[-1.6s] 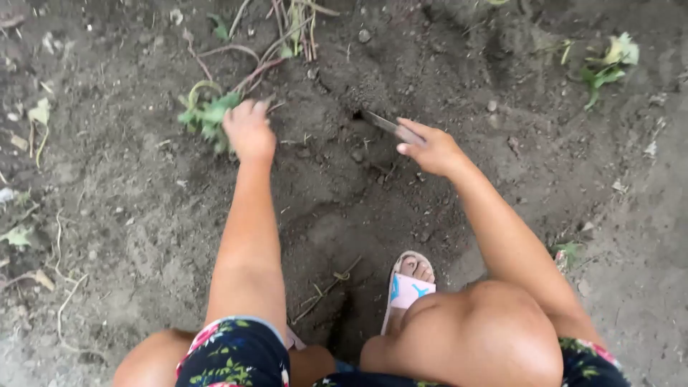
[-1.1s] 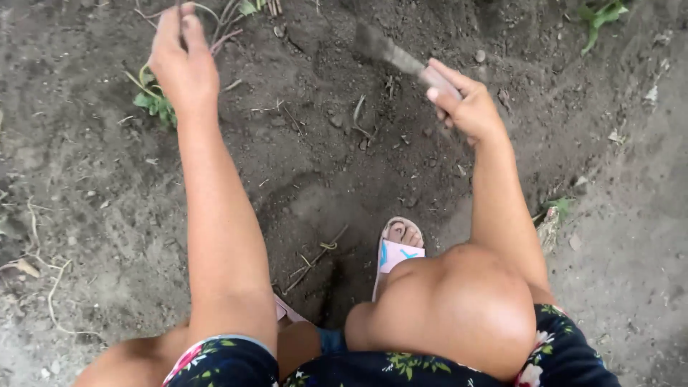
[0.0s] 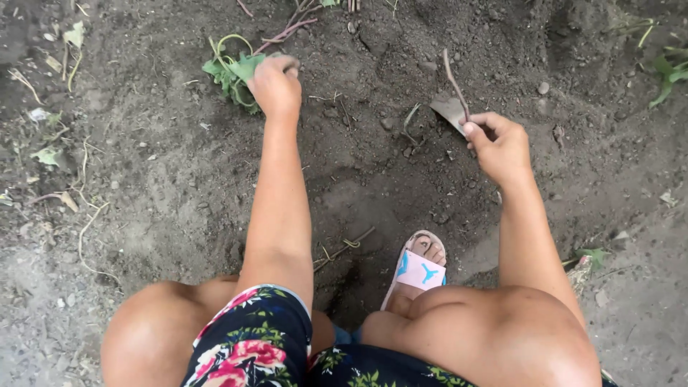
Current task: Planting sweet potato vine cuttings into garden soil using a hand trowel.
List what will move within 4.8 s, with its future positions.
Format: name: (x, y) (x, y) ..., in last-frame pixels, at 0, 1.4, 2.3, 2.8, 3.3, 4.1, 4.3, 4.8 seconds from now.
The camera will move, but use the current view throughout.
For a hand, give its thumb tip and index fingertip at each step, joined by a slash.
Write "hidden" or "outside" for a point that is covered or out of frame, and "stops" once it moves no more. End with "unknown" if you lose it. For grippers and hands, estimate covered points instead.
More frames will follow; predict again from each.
hand trowel with pinkish handle: (460, 120) (505, 161) (505, 161) (505, 161) (480, 138) (536, 101) (448, 94) (473, 103)
bare purplish vine stems: (456, 86) (488, 64) (448, 88) (445, 89) (364, 33) (321, 24) (320, 28) (333, 43)
left hand: (289, 69)/(299, 65) (427, 80)/(429, 60) (458, 101)/(463, 86) (458, 100)/(466, 93) (376, 37)/(380, 29) (332, 24)/(331, 17) (335, 28)/(332, 20) (350, 44)/(350, 40)
right hand: (467, 126)/(463, 123) (468, 112)/(468, 109) (459, 114)/(454, 105) (461, 116)/(455, 111) (487, 149)/(506, 129) (537, 138)/(544, 94) (456, 120)/(438, 101) (478, 135)/(474, 99)

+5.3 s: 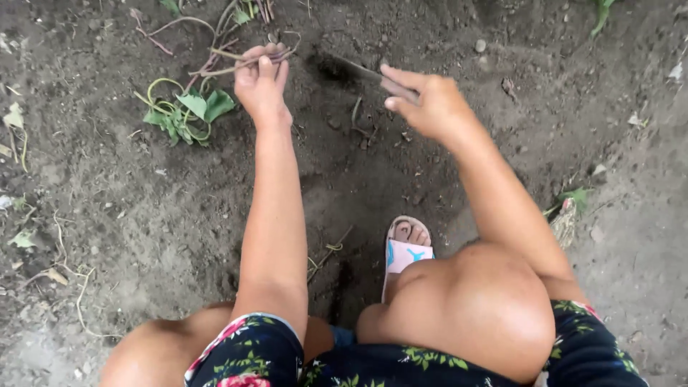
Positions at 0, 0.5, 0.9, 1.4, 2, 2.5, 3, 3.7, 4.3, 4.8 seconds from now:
hand trowel with pinkish handle: (381, 78) (363, 96) (372, 92) (383, 64) (386, 71) (367, 111) (375, 65) (379, 105) (358, 128) (425, 106)
bare purplish vine stems: (247, 62) (282, 66) (311, 70) (317, 63) (319, 67) hidden hidden hidden hidden hidden
left hand: (262, 57)/(262, 53) (300, 69)/(298, 62) (308, 79)/(316, 76) (314, 76)/(313, 68) (317, 93)/(274, 61) (340, 98)/(294, 73) (299, 72)/(277, 43) (322, 101)/(293, 76) (313, 136)/(290, 112) (317, 110)/(285, 83)
right hand: (390, 104)/(384, 68) (372, 119)/(366, 87) (383, 108)/(382, 81) (387, 80)/(388, 55) (385, 103)/(396, 72) (364, 139)/(372, 105) (376, 90)/(383, 61) (376, 135)/(386, 111) (370, 147)/(359, 122) (428, 132)/(430, 97)

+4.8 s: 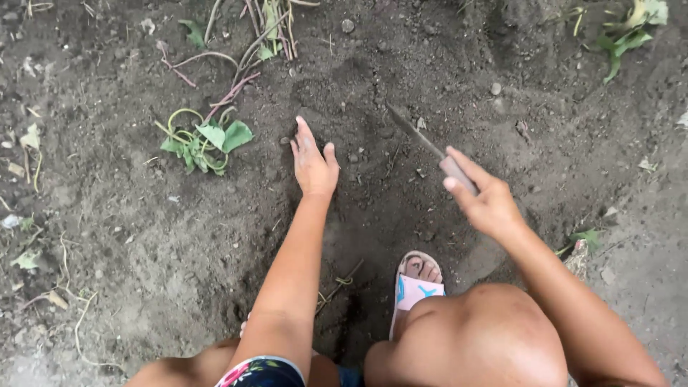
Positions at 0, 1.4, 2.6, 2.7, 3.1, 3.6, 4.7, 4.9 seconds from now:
hand trowel with pinkish handle: (441, 157) (411, 121) (404, 149) (403, 149) (416, 152) (403, 133) (388, 119) (387, 118)
leafy curled vine cutting: (204, 142) (204, 142) (249, 96) (253, 92) (235, 91) (195, 41) (264, 25) (248, 27)
left hand: (329, 147)/(298, 121) (326, 146)/(307, 101) unknown
right hand: (443, 182)/(445, 147) (417, 138)/(415, 112) (401, 165)/(405, 146) (402, 169)/(406, 146) (423, 168)/(417, 143) (408, 158)/(404, 146) (401, 139)/(396, 146) (399, 137)/(398, 147)

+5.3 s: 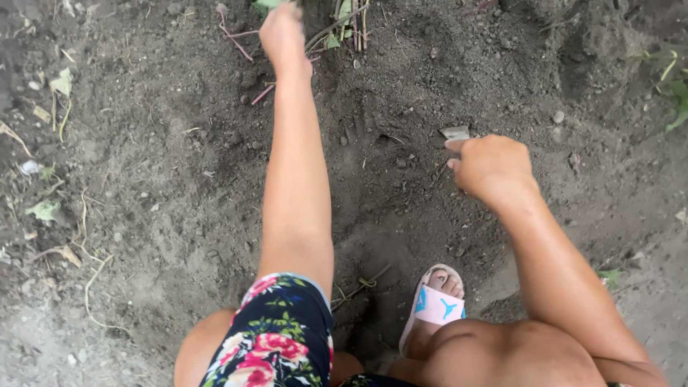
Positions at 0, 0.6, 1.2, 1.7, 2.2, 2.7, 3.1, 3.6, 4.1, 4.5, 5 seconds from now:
hand trowel with pinkish handle: (458, 139) (439, 167) (540, 246) (597, 245) (610, 246) outside stops
leafy curled vine cutting: (274, 4) hidden hidden (496, 126) (454, 87) (543, 139) (459, 120) (561, 142) (485, 188) (481, 174) (435, 118)
long bare stem with green tip: hidden hidden hidden hidden (518, 29) (645, 104) (641, 158) (568, 140) (602, 154) (602, 154) (562, 162)
left hand: (293, 11)/(298, 17) (335, 10)/(342, 38) (461, 74)/(468, 84) (484, 150)/(485, 168) (463, 132)/(466, 152) (547, 196)/(546, 209) (518, 183)/(517, 166) (545, 215)/(558, 182) (455, 190)/(459, 187) (441, 159)/(453, 167) (460, 165)/(462, 146)
right hand: (450, 163)/(449, 149) (449, 180)/(452, 157) (492, 217)/(494, 186) (511, 201)/(515, 178) (500, 199)/(505, 179) (557, 161)/(545, 163) (588, 197)/(577, 195) (555, 189)/(545, 191) (525, 212)/(523, 205) (534, 190)/(535, 151) (559, 153)/(547, 153)

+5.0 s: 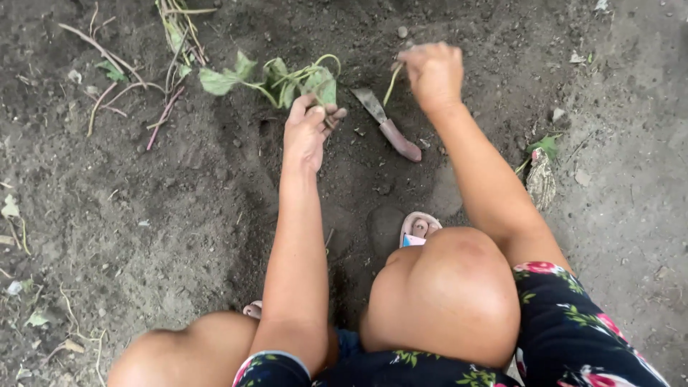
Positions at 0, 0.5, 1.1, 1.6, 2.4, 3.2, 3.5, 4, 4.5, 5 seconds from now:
hand trowel with pinkish handle: (386, 125) (386, 125) (386, 125) (386, 125) (386, 125) (386, 125) (386, 125) (386, 125) (378, 138) (405, 105)
leafy curled vine cutting: (277, 82) (327, 90) (346, 98) (354, 104) (311, 81) (318, 78) (319, 83) (323, 92) (286, 80) (159, 79)
long bare stem with green tip: (402, 61) (397, 87) (398, 84) (382, 82) (271, 78) (281, 83) (277, 115) (280, 123) (264, 106) (144, 126)
left hand: (322, 108)/(320, 93) (351, 123)/(358, 107) (373, 138)/(380, 124) (368, 139)/(379, 121) (330, 113)/(330, 97) (342, 116)/(343, 98) (340, 116)/(333, 91) (344, 126)/(340, 102) (309, 95)/(303, 84) (197, 82)/(185, 79)
right hand: (406, 57)/(399, 62) (393, 27)/(402, 34) (401, 31)/(412, 37) (378, 55)/(392, 55) (352, 115)/(356, 102) (359, 122)/(350, 108) (364, 121)/(354, 115) (373, 129)/(362, 122) (375, 134)/(379, 102) (427, 127)/(420, 97)

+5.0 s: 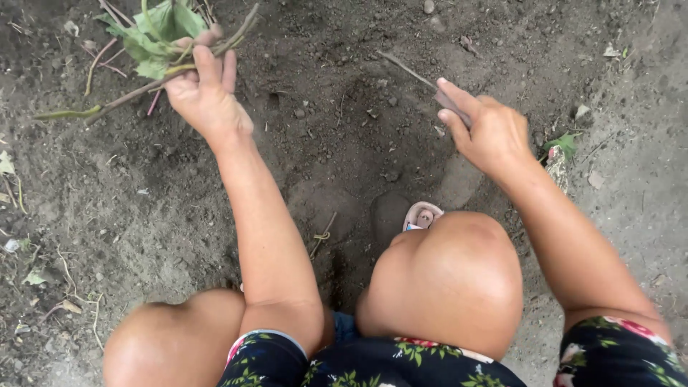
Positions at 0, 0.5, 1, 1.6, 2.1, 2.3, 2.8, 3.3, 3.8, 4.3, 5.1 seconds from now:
hand trowel with pinkish handle: (435, 91) (447, 17) (426, 40) outside outside outside (509, 47) (438, 114) (375, 85) (374, 97) (379, 103)
leafy curled vine cutting: (163, 37) (244, 11) outside (320, 24) (318, 34) (319, 21) (319, 32) stops
long bare stem with green tip: (145, 89) (258, 30) outside (339, 44) (332, 42) (341, 40) (355, 41) stops
left hand: (204, 44)/(192, 39) (281, 33)/(251, 14) (343, 19)/(335, 5) (344, 44)/(333, 39) (342, 45)/(327, 37) (337, 49)/(329, 32) (361, 57)/(340, 37) (331, 127)/(308, 88) (333, 138)/(322, 99) (330, 136)/(324, 97) (329, 131)/(327, 95)
right hand: (445, 113)/(441, 79) (420, 66)/(418, 40) (392, 90)/(381, 65) (466, 67)/(462, 40) (409, 66)/(411, 39) (421, 83)/(422, 50) (424, 114)/(429, 85) (414, 165)/(393, 148) (369, 130)/(359, 109) (409, 137)/(397, 117) (406, 131)/(390, 120)

